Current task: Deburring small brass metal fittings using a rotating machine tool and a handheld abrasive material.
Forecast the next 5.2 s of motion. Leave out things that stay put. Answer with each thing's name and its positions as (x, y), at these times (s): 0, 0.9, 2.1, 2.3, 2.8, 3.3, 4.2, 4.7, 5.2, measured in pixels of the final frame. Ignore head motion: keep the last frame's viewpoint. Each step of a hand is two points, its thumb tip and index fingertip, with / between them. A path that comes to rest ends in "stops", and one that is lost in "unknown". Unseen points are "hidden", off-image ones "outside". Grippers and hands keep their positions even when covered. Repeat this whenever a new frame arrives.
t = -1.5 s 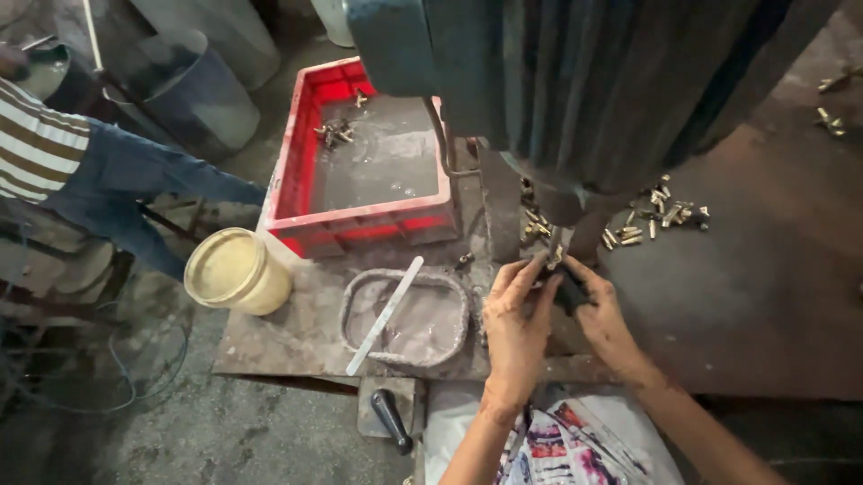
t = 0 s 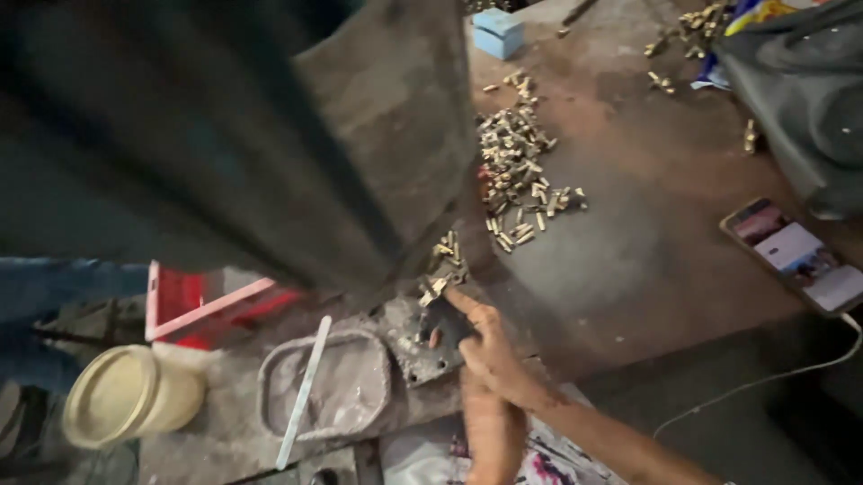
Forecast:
black handheld abrasive block: (445, 323) (443, 314) (465, 294) (467, 301) (481, 301) (455, 315) (465, 313) (457, 318) (467, 311)
brass valve fitting: (433, 291) (428, 287) (431, 282) (436, 293) (457, 280) (433, 294) (444, 291) (433, 295) (446, 288)
small brass pin: hidden hidden hidden hidden hidden hidden (422, 382) (413, 359) (405, 337)
left hand: (492, 360)/(489, 347) (542, 277)/(548, 247) (526, 313)/(527, 304) (536, 332)/(534, 311) (355, 406)/(358, 395) (340, 416)/(354, 400) (420, 398)/(414, 390) (417, 385)/(409, 384) (410, 355)/(398, 332)
right hand: (468, 337)/(440, 288) (470, 326)/(439, 279) (479, 302)/(430, 286) (480, 308)/(442, 292) (486, 312)/(462, 278) (465, 327)/(435, 287) (476, 335)/(453, 288) (469, 331)/(428, 296) (477, 329)/(445, 299)

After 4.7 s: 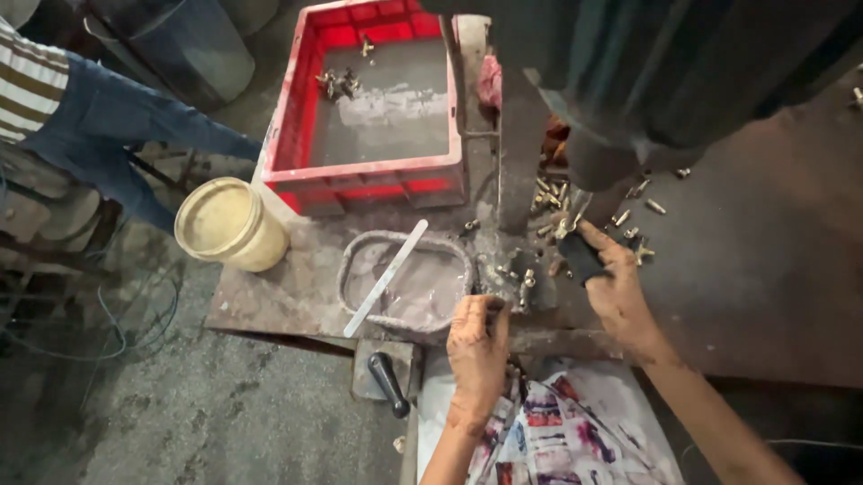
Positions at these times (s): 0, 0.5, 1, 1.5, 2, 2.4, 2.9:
black handheld abrasive block: (580, 256) (575, 259) (577, 265) (572, 304) (547, 356) (561, 311) (574, 279)
brass valve fitting: (564, 226) (562, 230) (562, 236) (551, 280) (519, 369) (544, 288) (564, 250)
small brass pin: (511, 283) (510, 259) (505, 312) hidden hidden hidden hidden
left hand: (505, 308)/(498, 303) (511, 276)/(502, 253) (513, 325)/(500, 302) (534, 281)/(544, 256) (497, 365)/(502, 346) (546, 307)/(540, 284) (552, 291)/(552, 282)
right hand: (584, 274)/(562, 225) (577, 280)/(559, 239) (573, 273)/(557, 229) (590, 316)/(558, 274) (587, 378)/(547, 354) (579, 324)/(559, 277) (589, 297)/(580, 254)

